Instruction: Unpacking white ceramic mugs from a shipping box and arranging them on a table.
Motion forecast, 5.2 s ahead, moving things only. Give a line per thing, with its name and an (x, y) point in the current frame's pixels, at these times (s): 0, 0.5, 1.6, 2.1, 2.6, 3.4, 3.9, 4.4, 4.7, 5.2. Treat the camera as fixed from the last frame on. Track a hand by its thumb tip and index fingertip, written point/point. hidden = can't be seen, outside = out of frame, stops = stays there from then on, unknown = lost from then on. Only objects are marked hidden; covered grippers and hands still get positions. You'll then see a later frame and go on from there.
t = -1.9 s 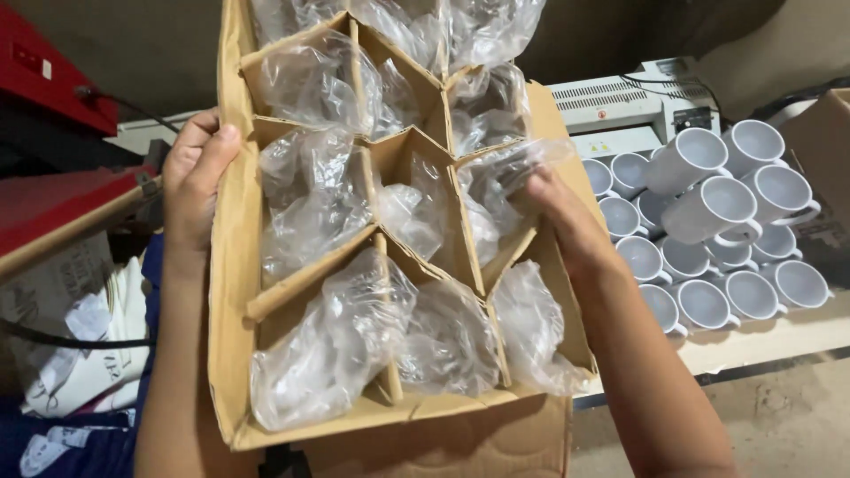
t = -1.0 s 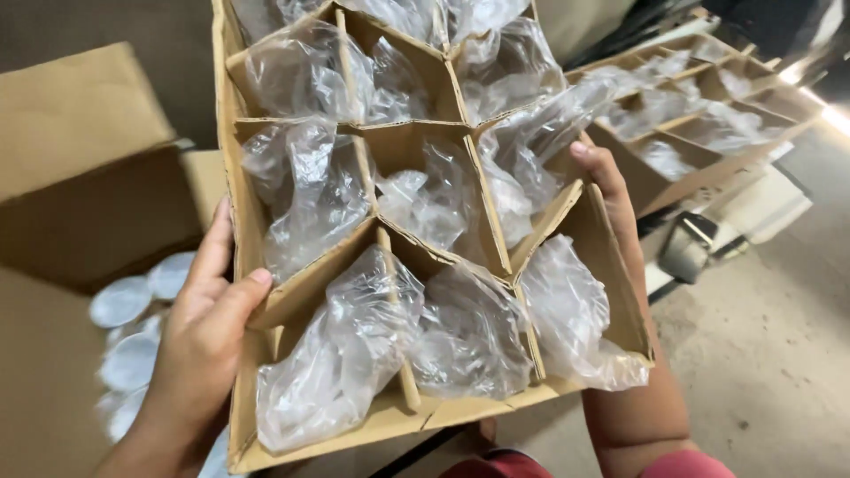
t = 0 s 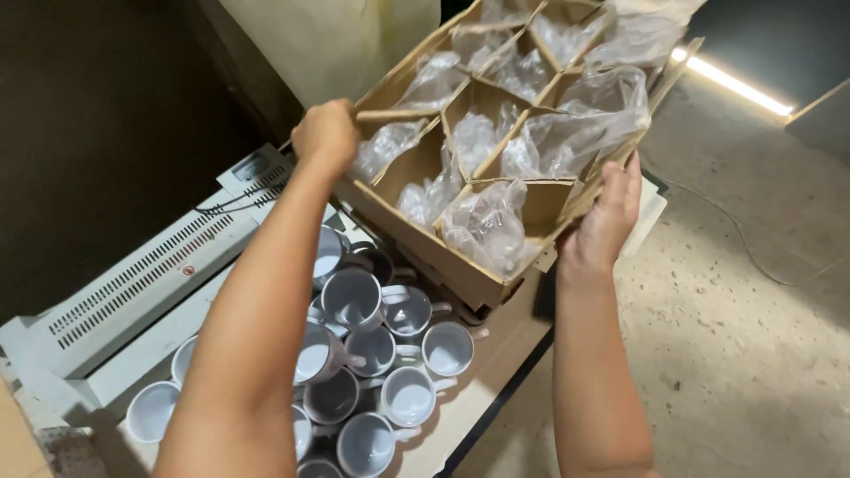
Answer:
cardboard divider tray with empty plastic bags: (505, 139) (424, 152) hidden hidden hidden hidden hidden hidden hidden hidden
left hand: (347, 127)/(354, 118) (347, 100)/(344, 86) outside outside outside outside outside outside outside outside
right hand: (614, 165)/(626, 133) (555, 156)/(607, 126) outside outside outside outside outside outside outside outside

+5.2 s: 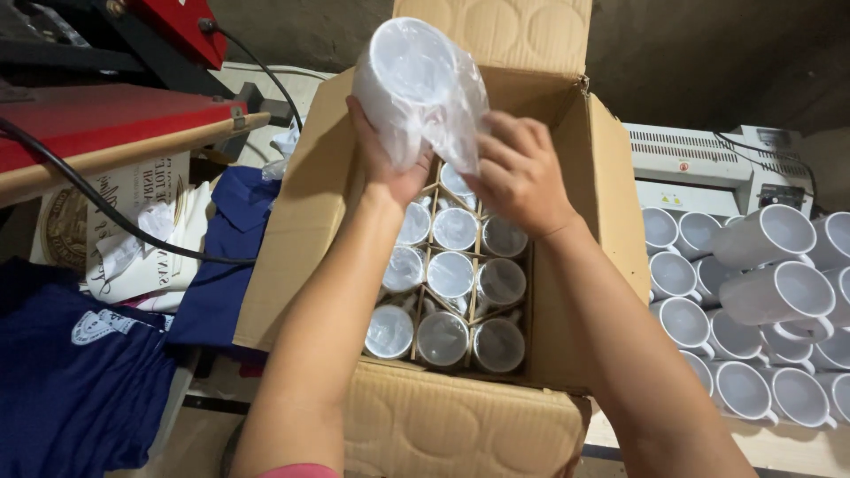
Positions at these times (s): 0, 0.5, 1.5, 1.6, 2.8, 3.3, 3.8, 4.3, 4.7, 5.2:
white ceramic mug: (409, 82) (446, 110) (507, 95) (515, 91) (531, 94) (545, 97) (541, 90) (837, 148) (740, 227) (717, 232)
clear plastic bag: (432, 106) (449, 123) (495, 116) (499, 116) (428, 121) (425, 175) (412, 181) (399, 187) stops
left hand: (347, 102)/(402, 84) (370, 89)/(426, 79) (463, 123)/(434, 86) (472, 134)/(452, 119) (419, 136)/(408, 125) (422, 180)/(420, 177) (454, 165)/(464, 160) (830, 190)/outside (723, 254)/(753, 172) (708, 261)/(716, 192)
right hand: (469, 168)/(486, 166) (512, 119)/(489, 129) (517, 119)/(495, 113) (521, 117)/(497, 109) (530, 116)/(513, 116) (549, 128)/(552, 113) (565, 127)/(565, 112) outside (761, 213)/(771, 209) (729, 221)/(736, 221)

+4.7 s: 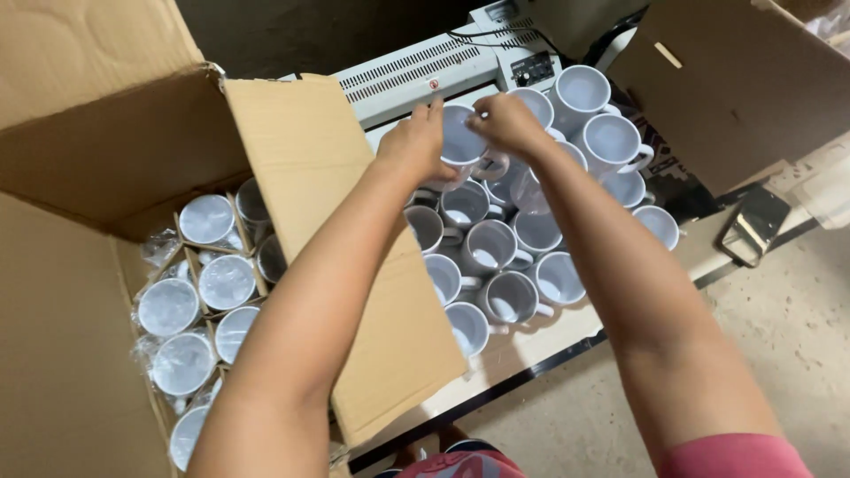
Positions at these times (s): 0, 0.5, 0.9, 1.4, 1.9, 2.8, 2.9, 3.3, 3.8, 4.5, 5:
white ceramic mug: (207, 219) (207, 219) (207, 219) (207, 219) (207, 219) (155, 202) (150, 194) (23, 191) (52, 183) (105, 166) (53, 185)
clear plastic bag: (207, 219) (207, 219) (207, 219) (207, 219) (207, 219) (153, 203) (156, 203) (27, 211) (20, 211) (110, 185) (60, 209)
left hand: (454, 178)/(437, 89) (457, 184)/(432, 116) (458, 184)/(430, 117) (341, 95)/(313, 65) (117, 247)/(121, 243) (127, 230)/(122, 230) (97, 210)/(98, 216) outside/(62, 184) outside/(43, 182) (47, 207)/(91, 173) (4, 216)/(55, 170)
right hand: (470, 121)/(479, 111) (465, 134)/(472, 129) (465, 134)/(469, 128) (379, 94)/(388, 86) (117, 212)/(135, 196) (200, 225)/(214, 218) (181, 213)/(187, 204) (55, 240)/(57, 219) (88, 279)/(104, 271) (146, 174)/(132, 157) (97, 215)/(67, 173)

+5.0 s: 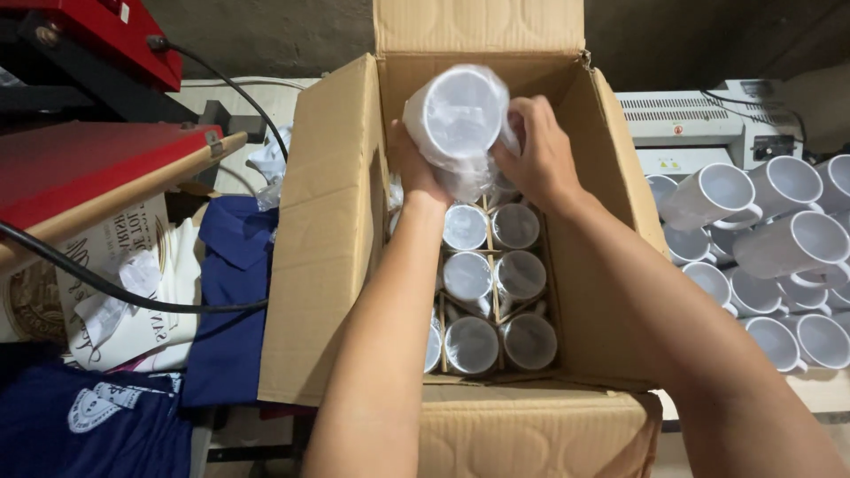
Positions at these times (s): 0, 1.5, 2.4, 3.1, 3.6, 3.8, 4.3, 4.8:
white ceramic mug: (458, 116) (541, 87) (514, 92) (494, 96) (604, 49) (802, 117) (703, 279) (696, 281)
clear plastic bag: (462, 133) (490, 151) (467, 154) (445, 180) (431, 197) stops
left hand: (393, 125)/(429, 107) (473, 163)/(479, 161) (472, 163)/(471, 157) (480, 190)/(475, 164) (535, 10)/(540, 14) outside/(790, 55) (671, 272)/(668, 276) (669, 273)/(663, 281)
right hand: (495, 145)/(508, 111) (549, 111)/(533, 114) (538, 109)/(512, 118) (530, 114)/(504, 122) (654, 58)/(611, 73) (829, 107)/(779, 120) (728, 273)/(744, 285) (719, 277)/(743, 281)

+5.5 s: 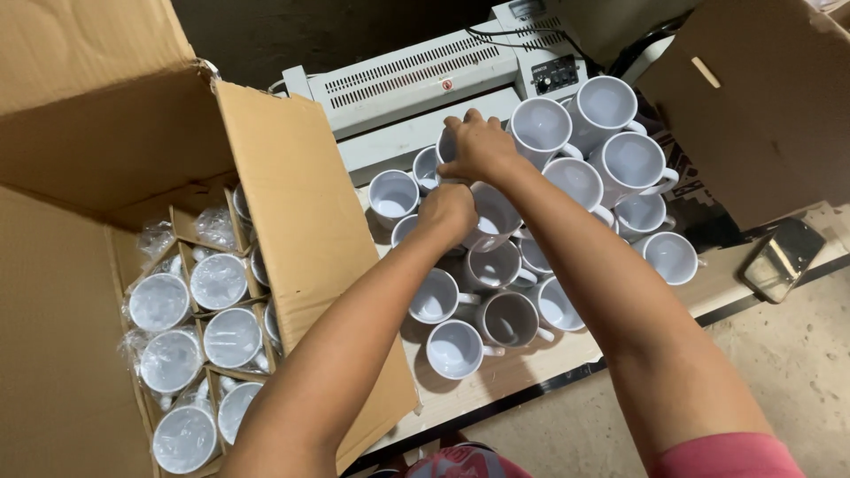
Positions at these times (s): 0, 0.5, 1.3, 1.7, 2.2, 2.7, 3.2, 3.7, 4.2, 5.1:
white ceramic mug: (460, 146) (460, 145) (437, 150) (427, 153) stops
white ceramic mug: (489, 214) (489, 210) (453, 208) stops
white ceramic mug: (240, 200) (240, 200) (240, 200) (240, 200) (275, 174) (294, 160) (276, 156) outside outside outside
clear plastic bag: (240, 200) (240, 200) (240, 200) (240, 200) (274, 175) (292, 161) (271, 166) outside outside outside
left hand: (466, 212)/(463, 208) (473, 193)/(460, 207) (477, 175)/(458, 148) (200, 101)/(192, 103) (158, 259)/(145, 263) (167, 242)/(159, 237) (160, 224)/(155, 220) outside/(60, 174) outside/(21, 178) outside
right hand: (442, 177)/(449, 120) (438, 182)/(449, 113) (442, 134)/(460, 83) (203, 95)/(197, 53) (213, 197)/(226, 181) (282, 185)/(292, 185) (269, 169)/(277, 159) (22, 266)/(39, 231) outside/(24, 283) (39, 234)/(33, 215)

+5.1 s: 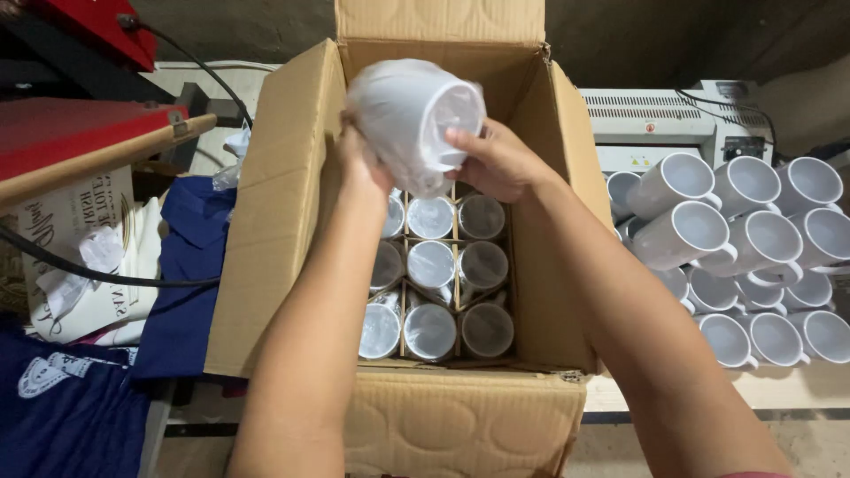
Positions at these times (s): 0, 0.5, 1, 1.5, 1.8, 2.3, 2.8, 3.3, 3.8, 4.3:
white ceramic mug: (420, 117) (469, 91) (504, 78) (483, 76) (493, 92) (500, 99) (504, 81) outside outside (825, 344)
clear plastic bag: (414, 127) (452, 115) (462, 167) (453, 162) (456, 165) (461, 169) (465, 173) hidden hidden hidden
left hand: (356, 91)/(382, 91) (399, 91)/(392, 70) (427, 146)/(448, 119) (456, 125)/(459, 121) (472, 171)/(473, 165) (466, 189)/(461, 189) (469, 104)/(468, 100) outside outside (830, 375)/(842, 299)
right hand: (450, 132)/(436, 120) (475, 105)/(458, 101) (512, 89)/(488, 82) (498, 91)/(485, 81) (514, 112)/(510, 108) (528, 110)/(516, 112) (520, 101)/(503, 107) (835, 140)/(801, 143) outside (817, 332)/(826, 335)

